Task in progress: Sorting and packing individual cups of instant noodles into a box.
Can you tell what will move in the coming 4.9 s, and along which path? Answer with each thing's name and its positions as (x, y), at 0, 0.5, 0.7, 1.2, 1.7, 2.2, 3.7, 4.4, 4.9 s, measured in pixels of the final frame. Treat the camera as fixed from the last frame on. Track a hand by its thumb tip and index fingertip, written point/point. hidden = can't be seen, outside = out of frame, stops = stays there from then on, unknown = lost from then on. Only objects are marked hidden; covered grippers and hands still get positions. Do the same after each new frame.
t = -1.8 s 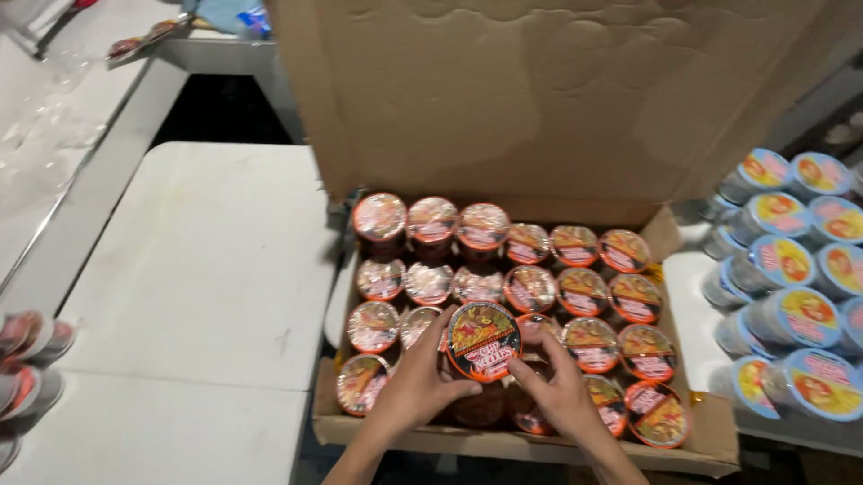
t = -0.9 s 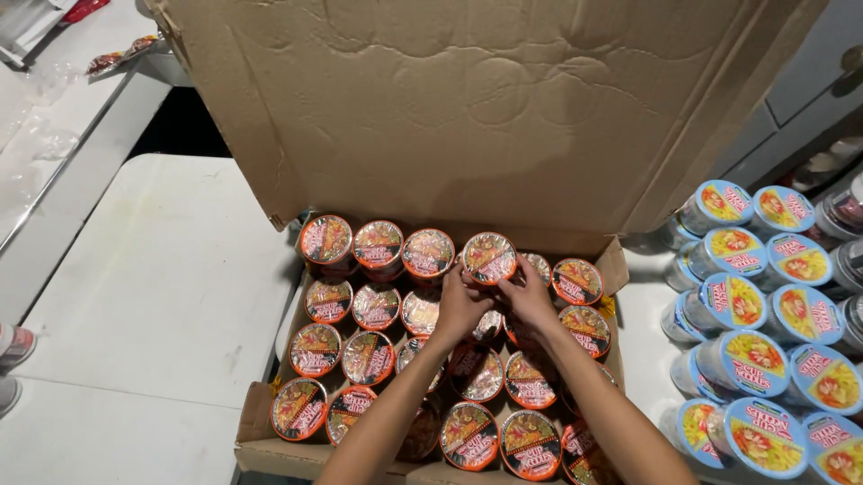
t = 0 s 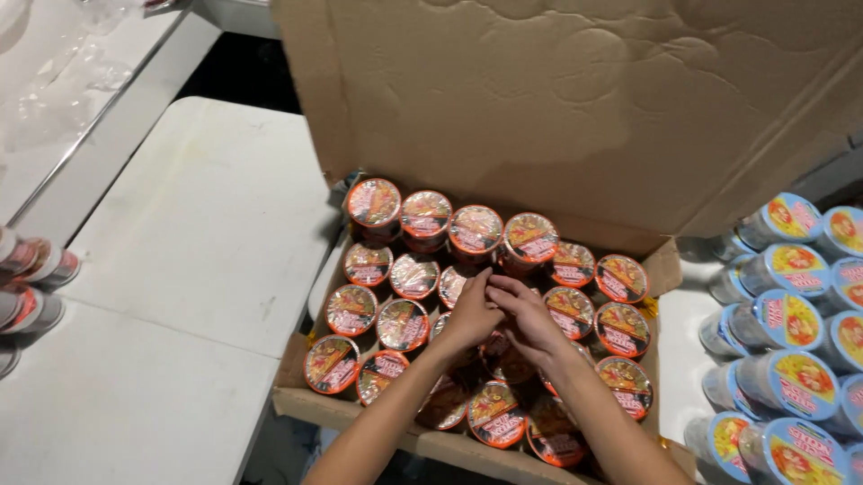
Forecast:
orange-lidded noodle cup: hidden outside outside outside outside outside (246, 459) (576, 307) (583, 268)
left hand: (501, 306)/(487, 267) (266, 382)/(279, 339) (140, 437)/(159, 396) (30, 484)/(53, 445) (9, 370)/outside (13, 326)/outside outside/(212, 429) (555, 350)/(543, 290) (580, 308)/(552, 266)
right hand: (494, 291)/(487, 278) (277, 361)/(269, 352) (154, 411)/(149, 409) (32, 460)/(33, 462) (1, 334)/(14, 334) outside (289, 458)/(299, 442) (584, 341)/(614, 309) (593, 293)/(615, 266)

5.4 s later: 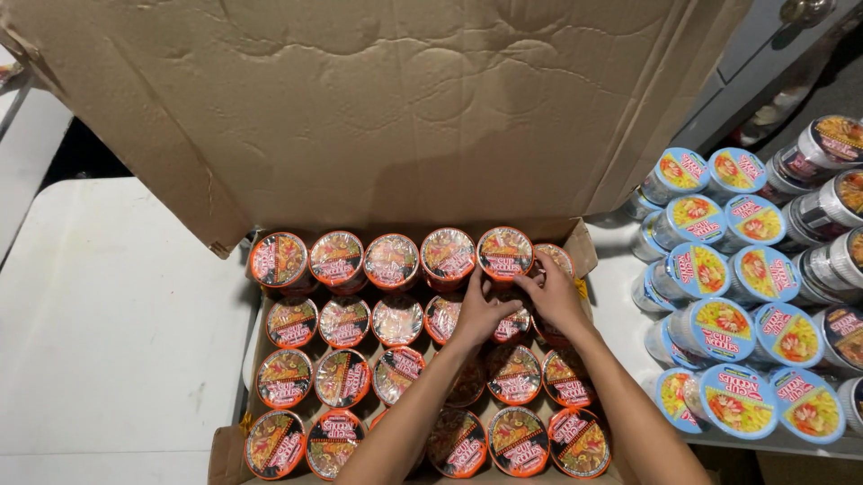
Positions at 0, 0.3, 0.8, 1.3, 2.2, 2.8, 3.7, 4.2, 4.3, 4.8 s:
orange-lidded noodle cup: outside outside outside outside outside outside outside outside outside (565, 310)
left hand: (518, 304)/(483, 261) (504, 325)/(480, 282) (350, 414)/(343, 366) outside outside outside outside outside outside/(318, 484) (545, 340)/(526, 289)
right hand: (518, 278)/(533, 251) (519, 295)/(527, 280) (365, 405)/(373, 378) outside outside outside outside outside outside/(421, 469) (581, 343)/(597, 292)

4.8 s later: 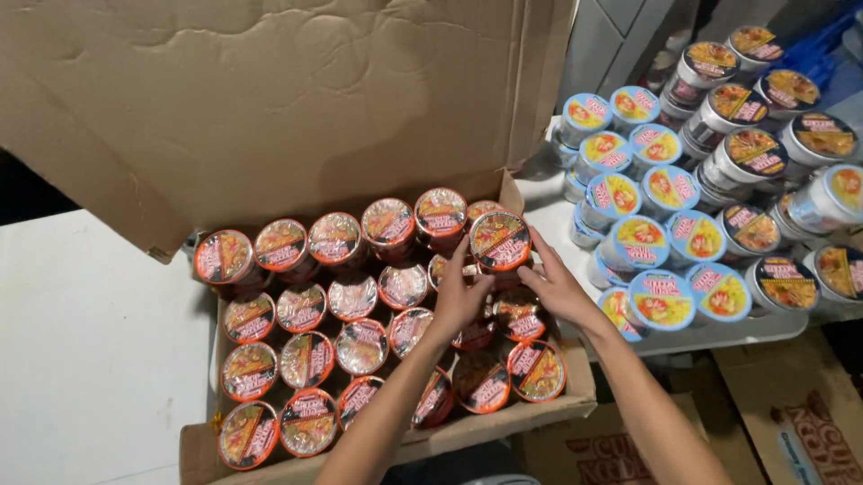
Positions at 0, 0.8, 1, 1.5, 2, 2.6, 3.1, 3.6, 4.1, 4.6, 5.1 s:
orange-lidded noodle cup: (500, 242) (488, 203) stops
orange-lidded noodle cup: outside outside outside outside outside outside outside outside outside outside (438, 289)
left hand: (491, 277)/(467, 235) (495, 272)/(475, 242) (474, 281)/(456, 253) outside/(259, 460) outside outside outside outside outside outside (435, 321)/(400, 276)
right hand: (522, 271)/(529, 224) (498, 254)/(509, 234) (475, 269)/(477, 258) (286, 479)/(277, 465) outside outside outside outside outside outside (481, 315)/(485, 281)

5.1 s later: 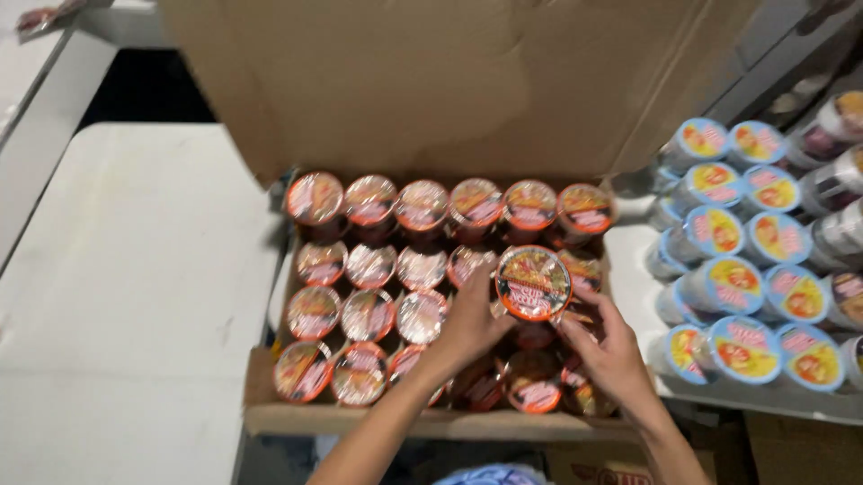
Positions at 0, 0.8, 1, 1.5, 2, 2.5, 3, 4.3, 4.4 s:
orange-lidded noodle cup: (533, 283) (586, 262) (594, 258) stops
orange-lidded noodle cup: outside outside outside outside outside outside outside (132, 451) (126, 456)
orange-lidded noodle cup: outside outside outside outside outside outside outside (172, 459) (172, 459)
left hand: (519, 313)/(495, 261) (577, 293)/(557, 241) (557, 295)/(540, 246) (328, 374)/(349, 381) outside outside outside (200, 459)/(140, 435) (200, 460)/(129, 441)
right hand: (568, 319)/(577, 287) (611, 296)/(616, 270) (613, 296)/(625, 269) (415, 368)/(406, 362) outside outside outside (172, 445)/(197, 423) (174, 450)/(197, 430)

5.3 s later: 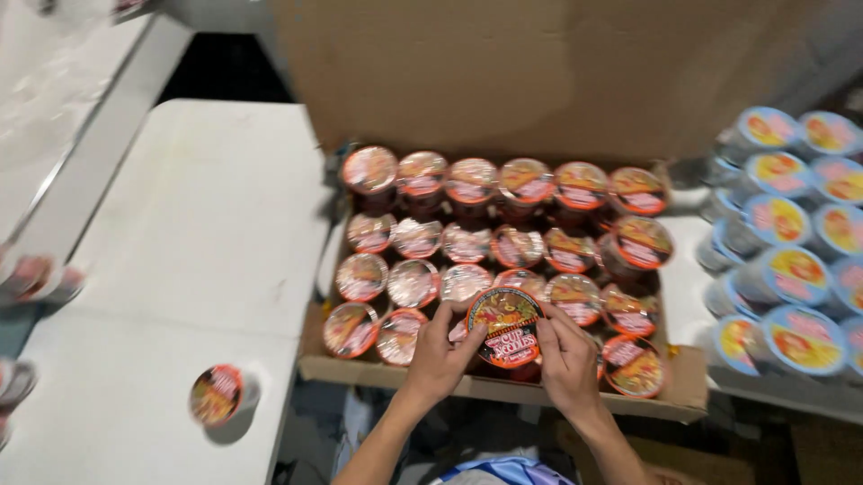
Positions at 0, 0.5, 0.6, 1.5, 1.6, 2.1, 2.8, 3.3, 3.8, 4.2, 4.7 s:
orange-lidded noodle cup: (507, 327) (609, 319) (611, 322) (574, 242) (576, 244) (580, 235) stops
orange-lidded noodle cup: (220, 395) (220, 395) (220, 395) (220, 395) (220, 395) (220, 395) (220, 395) (220, 395) (230, 394) (226, 393) (406, 334)
left hand: (483, 325)/(474, 308) (586, 304)/(576, 292) (585, 305)/(576, 295) (547, 240)/(542, 232) (550, 241)/(546, 228) (561, 237)/(547, 215) (305, 296)/(297, 276) (187, 415)/(176, 404) (224, 416)/(205, 404) (178, 392)/(186, 367) (374, 316)/(387, 293)
right hand: (543, 322)/(539, 322) (640, 331)/(632, 324) (640, 332)/(631, 324) (572, 297)/(590, 266) (574, 294)/(592, 264) (581, 288)/(595, 263) (451, 299)/(445, 295) (244, 373)/(242, 367) (246, 377)/(253, 360) (263, 380)/(263, 355) (440, 341)/(442, 313)

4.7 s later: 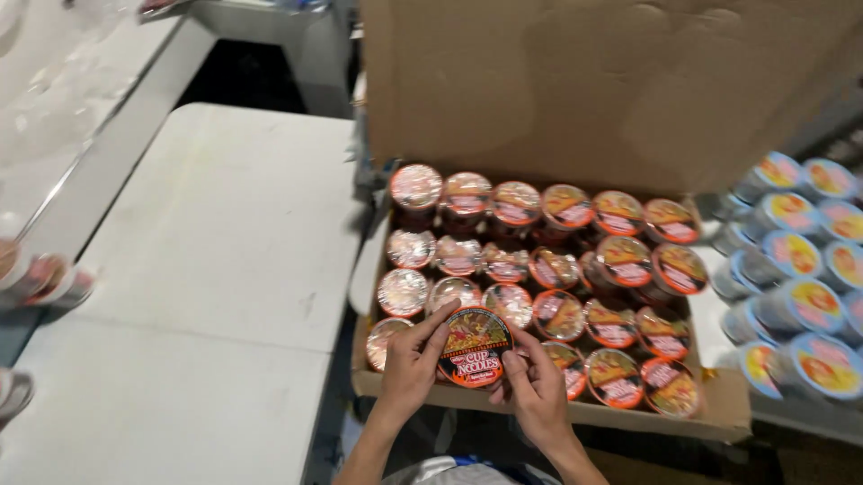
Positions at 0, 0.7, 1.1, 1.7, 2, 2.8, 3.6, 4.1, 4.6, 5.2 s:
orange-lidded noodle cup: (475, 348) (581, 342) (576, 344) (576, 346) (576, 344) (564, 262) (566, 256) (566, 256) (566, 256) hidden
left hand: (446, 329)/(455, 305) (563, 331)/(562, 303) (559, 345)/(564, 304) (558, 346)/(564, 307) (558, 345)/(565, 307) (547, 264)/(540, 241) (519, 257)/(517, 249) (460, 274)/(465, 256) (444, 394)/(425, 342) outside
right hand: (508, 355)/(505, 328) (607, 361)/(605, 339) (600, 360)/(598, 338) (601, 362)/(598, 340) (601, 361)/(599, 340) (579, 276)/(591, 275) (574, 282)/(577, 273) (488, 313)/(476, 293) (430, 345)/(421, 309) outside

